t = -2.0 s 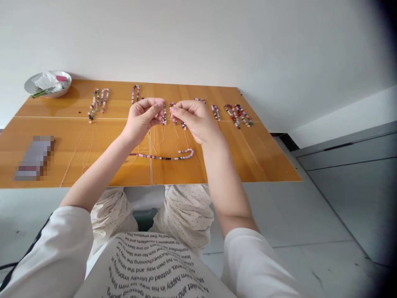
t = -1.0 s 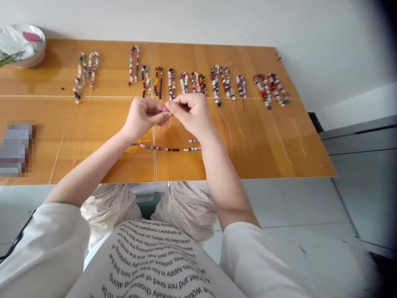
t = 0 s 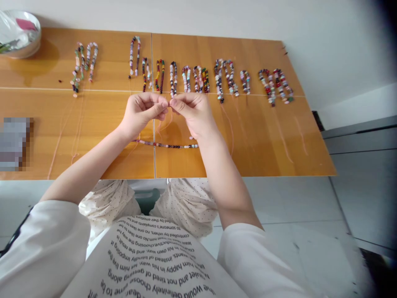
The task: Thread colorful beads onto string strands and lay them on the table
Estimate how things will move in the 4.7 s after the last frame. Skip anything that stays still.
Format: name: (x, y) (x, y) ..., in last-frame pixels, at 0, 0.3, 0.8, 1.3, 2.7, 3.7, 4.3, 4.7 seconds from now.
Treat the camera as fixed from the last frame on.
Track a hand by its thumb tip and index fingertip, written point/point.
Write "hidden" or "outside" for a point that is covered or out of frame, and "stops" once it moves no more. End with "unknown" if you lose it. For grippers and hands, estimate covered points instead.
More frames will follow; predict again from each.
right hand: (171, 100)/(168, 108) (171, 101)/(168, 111) (165, 104)/(166, 110) (175, 93)/(167, 112) (176, 93)/(167, 110) (173, 98)/(167, 110) (170, 106)/(169, 113) (165, 106)/(167, 112)

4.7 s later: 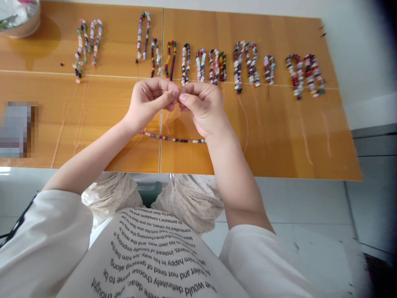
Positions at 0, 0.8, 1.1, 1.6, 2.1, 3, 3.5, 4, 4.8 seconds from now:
thin orange string: (176, 113) (178, 110) (177, 111) (175, 110) (173, 110) (175, 110) (177, 105) (170, 97) (173, 93)
left hand: (182, 91)/(175, 96) (175, 92)/(176, 85) (173, 92)/(176, 85) (175, 94)/(174, 87) (174, 94)/(172, 86) (181, 96)/(174, 88) (173, 87)/(169, 83) (172, 75)/(160, 74) (169, 83)/(164, 75)
right hand: (176, 93)/(177, 101) (175, 88)/(181, 99) (175, 90)/(182, 101) (176, 90)/(183, 99) (180, 95)/(185, 100) (174, 94)/(184, 100) (189, 80)/(183, 89) (168, 96)/(171, 102) (184, 91)/(180, 95)

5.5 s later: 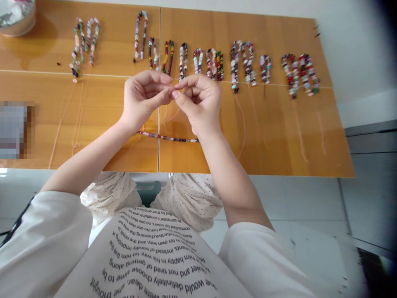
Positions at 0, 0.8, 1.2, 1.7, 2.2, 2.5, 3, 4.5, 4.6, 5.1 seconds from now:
left hand: (179, 87)/(168, 84) (174, 86)/(169, 83) (177, 83)/(173, 74) (168, 82)/(169, 71) (167, 79)/(164, 67) (170, 78)/(163, 69) (164, 82)/(163, 73) (175, 95)/(170, 88) (177, 95)/(172, 88) (173, 86)/(168, 94)
right hand: (168, 89)/(178, 93) (185, 76)/(189, 86) (183, 77)/(187, 87) (186, 76)/(188, 87) (185, 76)/(190, 86) (183, 76)/(189, 86) (181, 84)/(181, 87) (184, 82)/(188, 87) (183, 81)/(187, 88) (181, 82)/(178, 93)

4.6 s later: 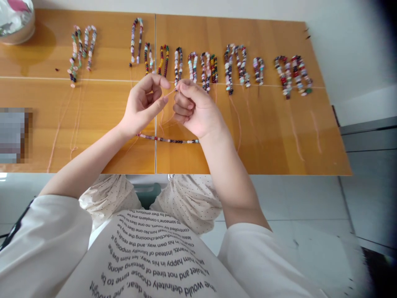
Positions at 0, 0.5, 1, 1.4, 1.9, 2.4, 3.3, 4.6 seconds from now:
thin orange string: (170, 99) (169, 102) (171, 103) (170, 106) (170, 105) (165, 104) (165, 106) (173, 109)
left hand: (171, 99)/(167, 92) (167, 90)/(163, 98) (168, 90)/(162, 98) (170, 91)/(163, 98) (169, 88)/(164, 98) (164, 85)/(161, 95) (166, 89)/(167, 90) (173, 102)/(167, 103)
right hand: (177, 85)/(181, 92) (174, 86)/(172, 97) (176, 86)/(178, 97) (165, 100)/(172, 94) (173, 84)/(173, 105) (156, 112)/(166, 98) (166, 99)/(172, 103) (172, 89)/(177, 95)

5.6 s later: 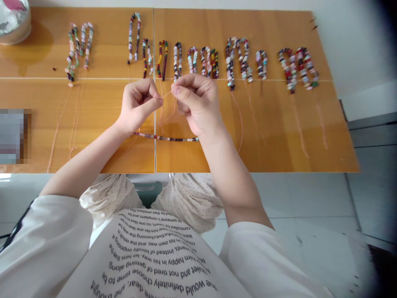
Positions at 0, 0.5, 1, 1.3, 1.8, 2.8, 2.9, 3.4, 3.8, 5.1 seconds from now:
thin orange string: (170, 103) (171, 100) (172, 101) (173, 102) (172, 111) (170, 106) (170, 105) (170, 103) (172, 105) (175, 105)
left hand: (167, 98)/(154, 105) (165, 97)/(151, 104) (168, 99)/(152, 107) (172, 100)/(170, 104) (175, 109)/(174, 102) (176, 94)/(155, 108) (173, 91)/(146, 107) (170, 93)/(135, 104) (172, 98)/(144, 103) (178, 93)/(173, 95)
right hand: (170, 82)/(177, 91) (175, 78)/(185, 86) (179, 76)/(192, 84) (179, 79)/(189, 87) (179, 82)/(184, 88) (173, 77)/(180, 89) (172, 78)/(179, 90) (171, 80)/(176, 92) (171, 81)/(179, 89) (178, 71)/(184, 85)

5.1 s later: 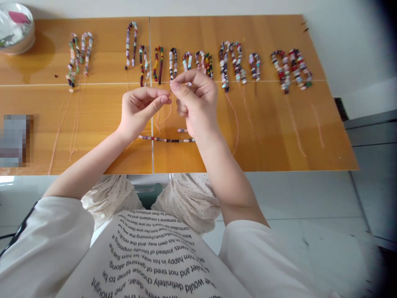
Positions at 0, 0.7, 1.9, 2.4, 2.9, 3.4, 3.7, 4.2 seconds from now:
left hand: (171, 97)/(167, 99) (159, 96)/(156, 102) (163, 96)/(156, 97) (163, 96)/(156, 96) (167, 102)/(160, 101) (164, 100)/(157, 100) stops
right hand: (170, 77)/(177, 89) (167, 90)/(167, 94) (161, 92)/(160, 93) (162, 95)/(160, 91) (164, 94)/(163, 100) (173, 87)/(164, 96) (167, 92)/(163, 99) (161, 96)/(164, 98)

